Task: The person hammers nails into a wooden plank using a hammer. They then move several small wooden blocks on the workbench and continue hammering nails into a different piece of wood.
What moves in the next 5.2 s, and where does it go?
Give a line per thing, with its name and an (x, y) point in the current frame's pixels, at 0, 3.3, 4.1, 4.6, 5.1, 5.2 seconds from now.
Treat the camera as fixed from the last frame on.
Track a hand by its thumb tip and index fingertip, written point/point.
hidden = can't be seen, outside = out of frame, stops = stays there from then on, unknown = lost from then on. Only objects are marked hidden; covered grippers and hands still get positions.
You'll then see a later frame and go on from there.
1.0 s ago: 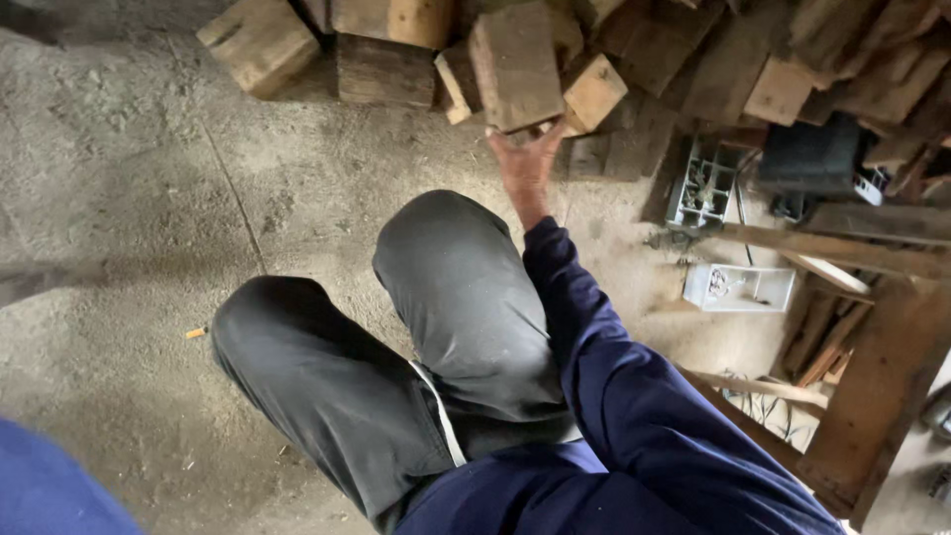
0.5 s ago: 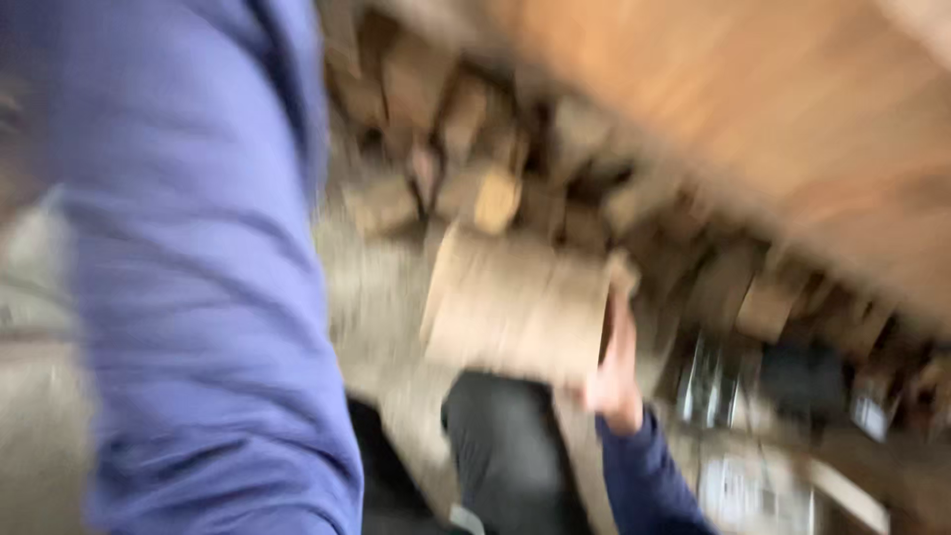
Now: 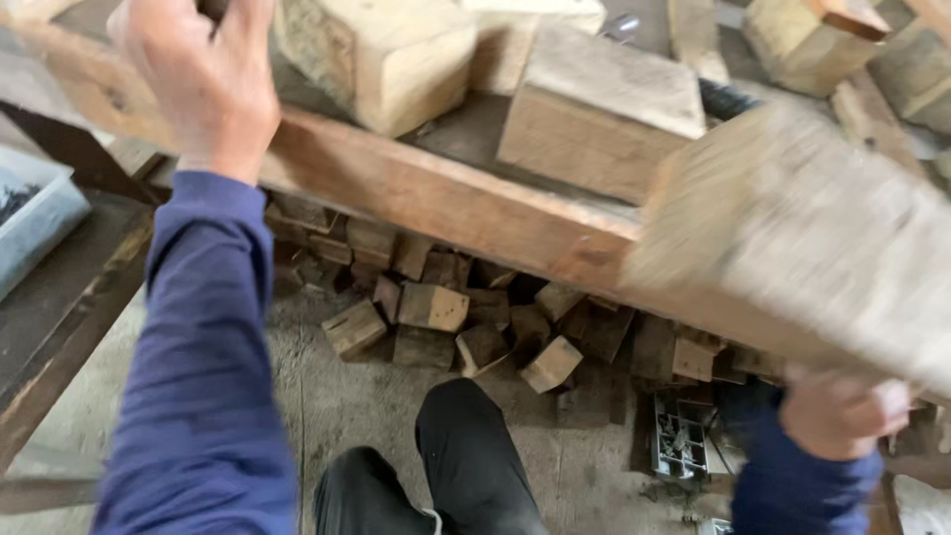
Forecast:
grey-brown wooden block: (802, 245) (421, 347) (817, 455) outside outside outside
pale yellow stamped wooden block: (379, 52) (215, 337) (228, 386) stops
right hand: (738, 259)/(797, 154) outside/(647, 374) outside/(902, 385) outside/(882, 495) outside/(840, 489) outside/(817, 484)

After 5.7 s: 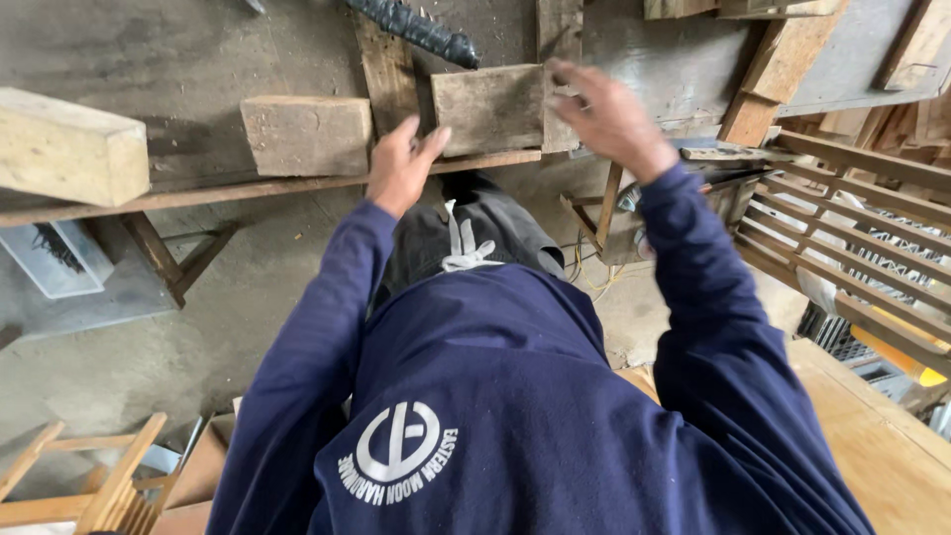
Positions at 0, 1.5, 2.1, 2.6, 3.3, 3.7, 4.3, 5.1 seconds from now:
pale yellow stamped wooden block: (68, 147) (68, 147) (68, 147) (33, 168) (20, 122) (26, 141) (47, 132) (19, 116)
left hand: (445, 135)/(416, 125) (464, 126)/(449, 145) (50, 261)/(40, 249) outside outside outside outside outside
right hand: (556, 93)/(564, 51) (545, 80)/(542, 59) outside outside outside outside outside outside

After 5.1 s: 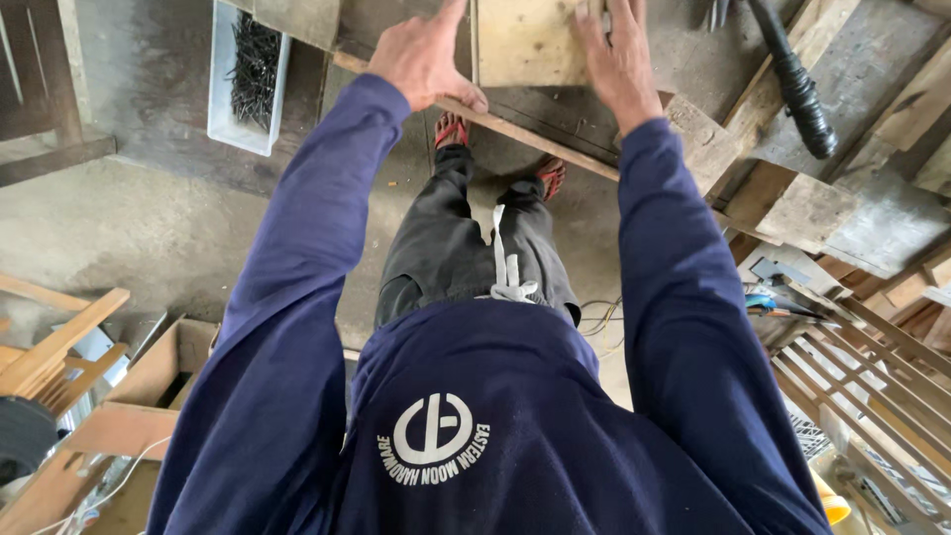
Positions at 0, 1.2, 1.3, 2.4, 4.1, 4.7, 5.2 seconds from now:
small brown wooden block: (701, 144) (686, 153) (686, 155) (788, 193) (788, 193) hidden hidden
pale yellow stamped wooden block: (532, 39) outside stops
long wooden plank: hidden hidden hidden hidden outside (689, 148) (723, 98)
left hand: (485, 108)/outside (651, 188)/(690, 103) (652, 184)/(698, 98) (812, 210)/(807, 226) outside (691, 184)/(673, 203) (870, 237)/(918, 178)
right hand: (591, 19)/outside (700, 203)/(765, 135) (703, 205)/(761, 139) (886, 268)/(905, 249) outside (906, 256)/(920, 249) (933, 238)/(944, 220)

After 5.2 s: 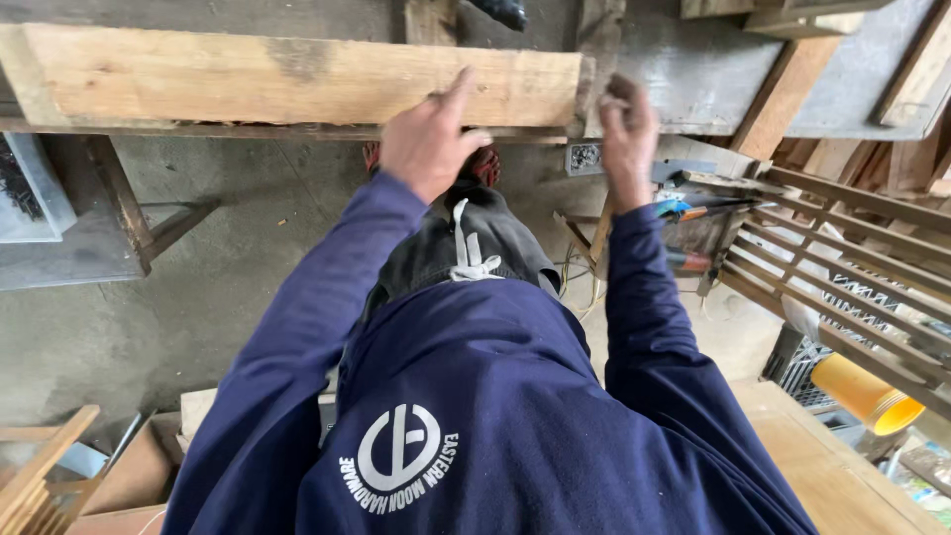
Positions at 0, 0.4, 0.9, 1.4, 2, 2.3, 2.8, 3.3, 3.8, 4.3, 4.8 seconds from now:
long wooden plank: (312, 82) (338, 93) (336, 95) (335, 93) (343, 95) (344, 92) (332, 89) stops
claw hammer with black grip: (498, 10) (498, 10) (498, 10) (498, 10) (498, 10) (498, 10) (498, 10) outside (596, 106) (603, 163) (593, 159)
handful of nails: hidden hidden hidden hidden hidden hidden (445, 75) (442, 48) (491, 80) (547, 61) (568, 44)
left hand: (489, 139)/(466, 67) (530, 132)/(523, 42) (525, 128)/(515, 36) (519, 133)/(515, 31) (483, 130)/(464, 34) (481, 133)/(464, 40) (445, 33)/(463, 41) (441, 25)/(449, 19) (480, 41)/(486, 54) (556, 35)/(550, 48) (575, 57)/(581, 42)
right hand: (609, 97)/(614, 74) (579, 124)/(596, 98) (575, 113)/(585, 88) (573, 115)/(582, 95) (575, 113)/(580, 103) (578, 112)/(581, 104) (548, 70)/(560, 50) outside (557, 177)/(567, 163) (574, 224)/(583, 225) (574, 217)/(576, 220)

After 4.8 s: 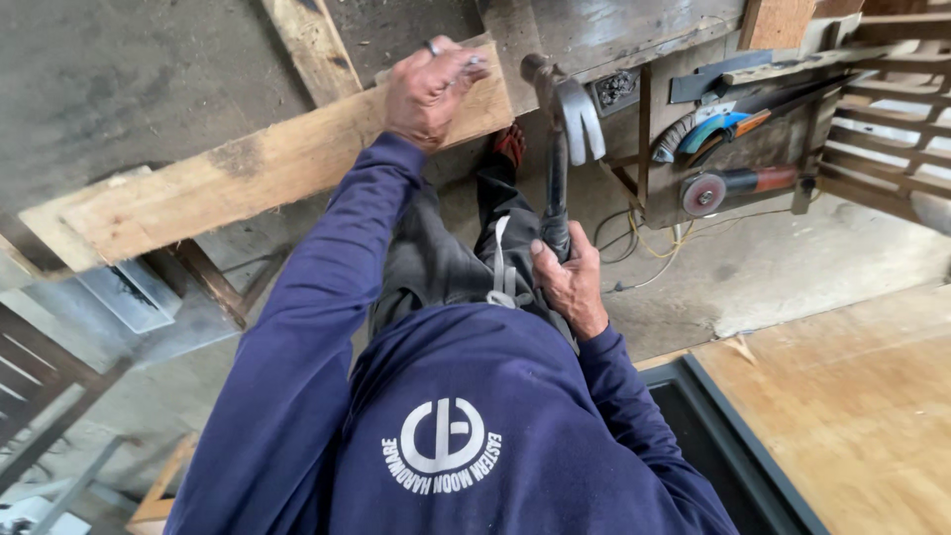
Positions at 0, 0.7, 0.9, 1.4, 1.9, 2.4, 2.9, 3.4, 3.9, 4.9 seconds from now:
long wooden plank: (290, 158) (290, 158) (290, 158) (282, 165) (269, 161) (259, 166) (274, 179) (265, 184) (265, 184) (257, 189)
claw hammer with black grip: (559, 160) (534, 164) (620, 175) (717, 200) (564, 158) (518, 146) (517, 165) (508, 196) (482, 200) (701, 513)
handful of nails: (473, 65) hidden hidden hidden hidden hidden hidden (401, 140) hidden hidden
left hand: (486, 76)/(486, 59) (496, 81)/(490, 71) (487, 74)/(489, 55) (410, 18)/(410, 15) (394, 11)/(398, 4) (399, 6)/(401, 5) (356, 55)/(380, 68) (429, 140)/(422, 129) (433, 140)/(421, 134) (324, 95)/(315, 71)
right hand: (534, 242)/(543, 241) (535, 242)/(541, 249) (551, 237)/(551, 230) (555, 215)/(555, 214) (551, 210)/(544, 195) (518, 203)/(531, 205) (516, 222)/(528, 221) (505, 253)/(515, 258) (490, 280)/(501, 284) (600, 447)/(566, 350)

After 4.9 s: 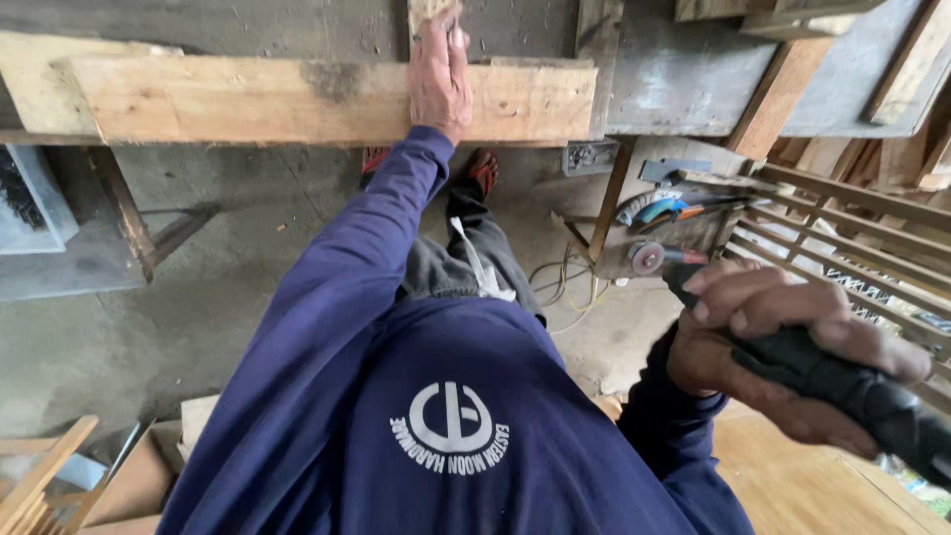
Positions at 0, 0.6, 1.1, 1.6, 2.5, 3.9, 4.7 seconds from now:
pale yellow stamped wooden block: (48, 86) (48, 86) (48, 86) (48, 86) (42, 90) (15, 76) hidden
long wooden plank: (339, 101) (329, 104) (294, 76) (188, 107) (189, 72) (190, 65) (180, 77)
claw hammer with black grip: (877, 401) (573, 199) (497, 154) (155, 10) outside hidden hidden
left hand: (457, 33)/(456, 7) (447, 27)/(449, 13) (373, 9)/(389, 13) outside outside outside outside
right hand: (756, 366)/(734, 284) (534, 246)/(538, 241) (481, 245)/(484, 253) (211, 100)/(232, 69) (44, 170)/(121, 144) (67, 123)/(130, 137) (97, 145)/(140, 118)

